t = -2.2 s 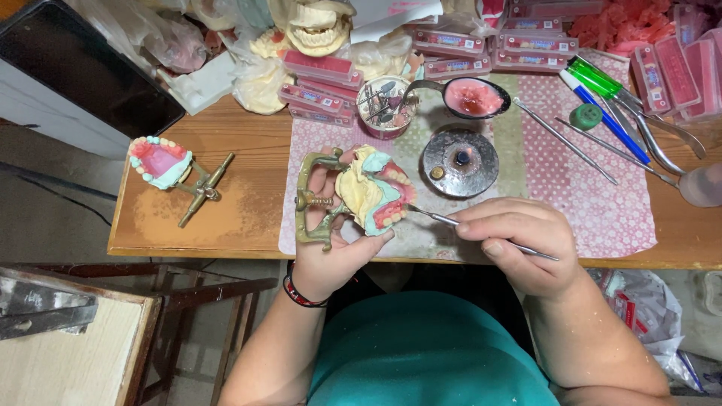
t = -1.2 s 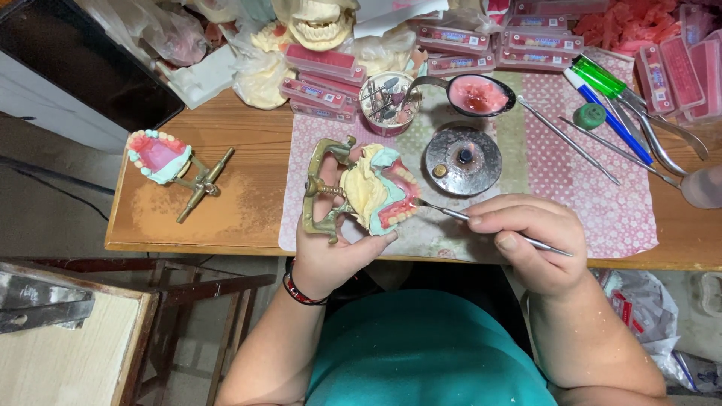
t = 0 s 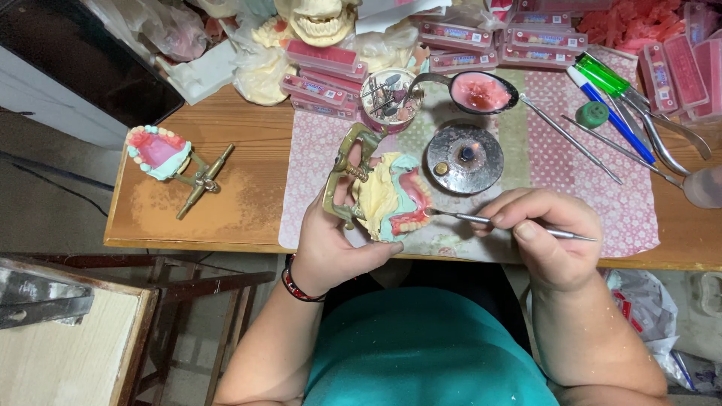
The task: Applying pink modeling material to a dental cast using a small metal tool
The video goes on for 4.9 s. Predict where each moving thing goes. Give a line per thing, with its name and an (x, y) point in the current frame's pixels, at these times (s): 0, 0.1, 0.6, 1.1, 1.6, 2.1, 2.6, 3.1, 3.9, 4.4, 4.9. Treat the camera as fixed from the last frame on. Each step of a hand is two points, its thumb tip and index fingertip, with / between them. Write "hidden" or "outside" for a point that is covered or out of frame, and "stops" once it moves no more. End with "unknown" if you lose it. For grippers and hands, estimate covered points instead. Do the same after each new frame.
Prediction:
dental cast with pink wax on brass articulator frame: (378, 196) (378, 196) (381, 199) (378, 197) (368, 200) (364, 204) (355, 207) (351, 204) (349, 195) stops
slim metal wax spatula: (511, 226) (512, 224) (513, 222) (499, 233) (492, 243) (486, 235) (479, 238) (513, 219) (557, 128) (546, 140) (478, 204)
left hand: (401, 242)/(355, 148) (401, 242)/(357, 147) (404, 246)/(364, 147) (400, 248)/(356, 153) (394, 246)/(343, 161) (398, 245)/(352, 171) (396, 241)/(340, 186) (392, 234)/(333, 175) (389, 220)/(335, 169) (388, 220)/(339, 176) (384, 216)/(339, 184)
right hand: (519, 229)/(500, 223) (521, 227)/(502, 221) (521, 227)/(505, 220) (511, 241)/(483, 230) (495, 257)/(470, 238) (491, 253)/(468, 232) (485, 254)/(459, 232) (521, 235)/(494, 211) (572, 121)/(549, 114) (574, 137)/(542, 130) (486, 210)/(466, 197)

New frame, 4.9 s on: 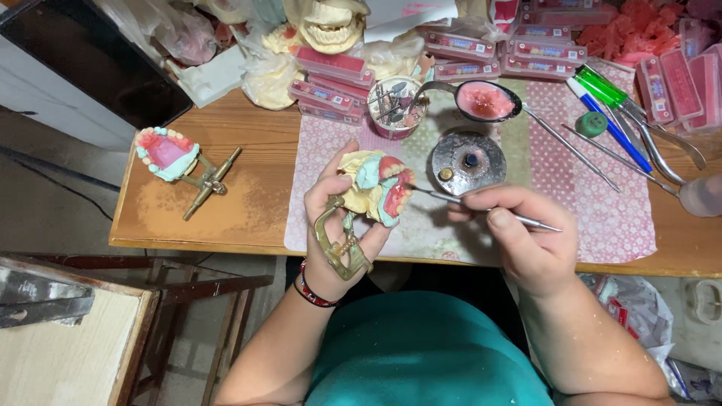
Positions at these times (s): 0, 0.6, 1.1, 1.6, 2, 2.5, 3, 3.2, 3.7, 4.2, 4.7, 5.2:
slim metal wax spatula: (484, 209) (479, 224) (470, 236) (490, 224) (487, 226) (480, 224) (536, 184) (547, 166) (546, 170) stops
right hand: (493, 215)/(472, 202) (490, 231)/(467, 219) (477, 250)/(459, 237) (502, 226)/(483, 220) (499, 229)/(479, 222) (490, 230)/(472, 219) (546, 188)/(529, 177) (561, 160)/(546, 157) (568, 158)/(542, 163) (560, 165)/(545, 162) stops

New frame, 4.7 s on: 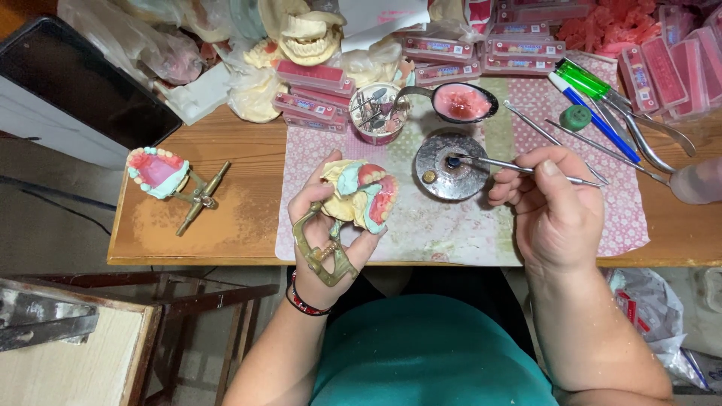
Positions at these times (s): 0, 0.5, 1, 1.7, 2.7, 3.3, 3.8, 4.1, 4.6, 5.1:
slim metal wax spatula: (526, 171) (527, 171) (527, 172) (527, 171) (528, 172) (475, 211) (464, 223) (460, 232) (469, 215) (457, 218)
right hand: (541, 163)/(526, 161) (542, 164)/(526, 163) (542, 165)/(525, 164) (540, 164)/(526, 164) (540, 164)/(526, 162) (488, 216)/(463, 205) (472, 226)/(451, 217) (469, 235)/(446, 227) (480, 221)/(459, 210) (465, 224)/(446, 213)

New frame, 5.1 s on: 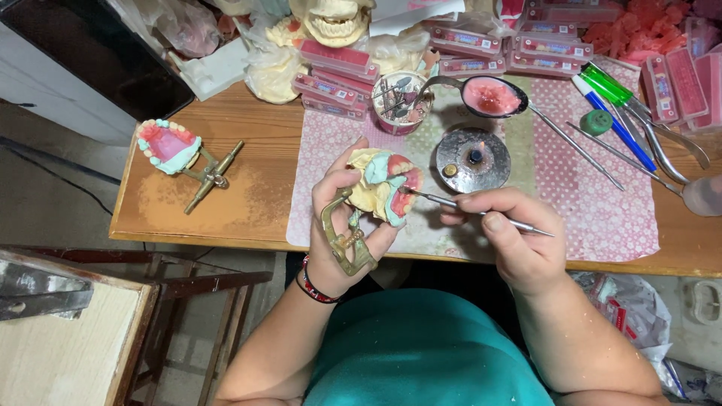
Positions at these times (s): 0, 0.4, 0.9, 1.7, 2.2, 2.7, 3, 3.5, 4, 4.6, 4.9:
slim metal wax spatula: (478, 212) (474, 221) (478, 223) (481, 234) (483, 234) (487, 221) (492, 211) (523, 205) (569, 130) (560, 144) (495, 201)
right hand: (487, 218)/(466, 206) (481, 226)/(461, 215) (483, 226)/(462, 216) (489, 239)/(464, 229) (491, 240)/(467, 230) (496, 230)/(474, 216) (502, 221)/(483, 209) (528, 218)/(515, 195) (587, 122)/(562, 118) (584, 141)/(557, 133) (520, 197)/(493, 192)

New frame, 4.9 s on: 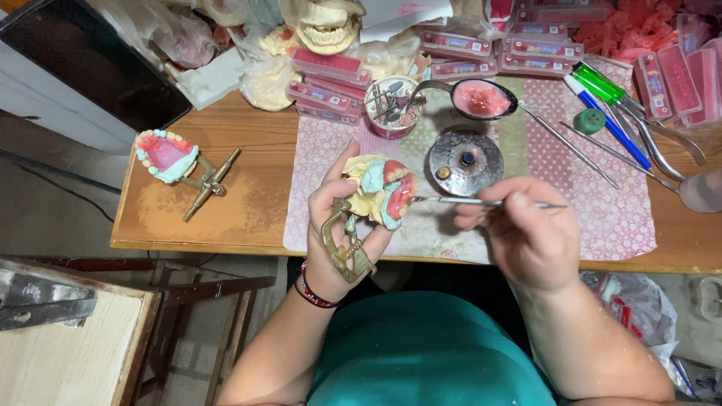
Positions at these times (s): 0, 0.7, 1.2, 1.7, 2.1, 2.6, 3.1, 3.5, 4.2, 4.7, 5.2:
dental cast with pink wax on brass articulator frame: (364, 204) (364, 204) (361, 202) (362, 203) (360, 204) (360, 203) (357, 201) (353, 200) stops
slim metal wax spatula: (489, 203) (475, 234) (468, 239) (482, 216) (468, 230) (466, 234) (468, 241) (467, 238) (464, 246) (533, 174) (535, 175)
left hand: (393, 220)/(353, 191) (393, 222)/(354, 188) (393, 223)/(351, 187) (391, 224)/(352, 188) (392, 223)/(350, 188) (391, 224)/(351, 189) (394, 224)/(349, 188) (394, 226)/(346, 184) (393, 226)/(342, 180) stops
right hand: (513, 199)/(486, 195) (488, 238)/(468, 229) (482, 252)/(459, 241) (499, 222)/(475, 208) (484, 239)/(462, 222) (481, 242)/(457, 229) (486, 250)/(457, 240) (486, 247)/(460, 240) (480, 258)/(452, 248) (544, 168)/(534, 169) (549, 169)/(528, 164)

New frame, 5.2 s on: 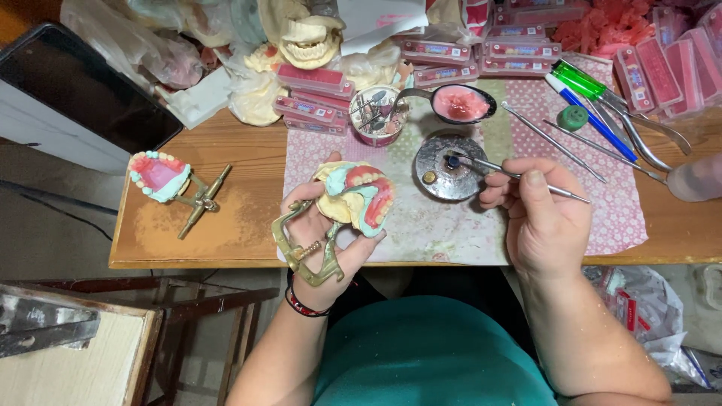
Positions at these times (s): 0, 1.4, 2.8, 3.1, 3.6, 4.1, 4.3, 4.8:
slim metal wax spatula: (519, 177) (464, 219) (458, 239) (457, 249) (449, 261) (449, 259) (449, 258) (442, 261)
left hand: (380, 234)/(323, 192) (382, 234)/(336, 200) (382, 233)/(334, 201) (381, 232)/(333, 196) stops
right hand: (531, 171)/(512, 167) (469, 222)/(452, 214) (465, 246)/(446, 236) (465, 254)/(445, 250) (457, 271)/(436, 259) (457, 274)/(436, 260) (458, 274)/(437, 259) (446, 279)/(429, 258)

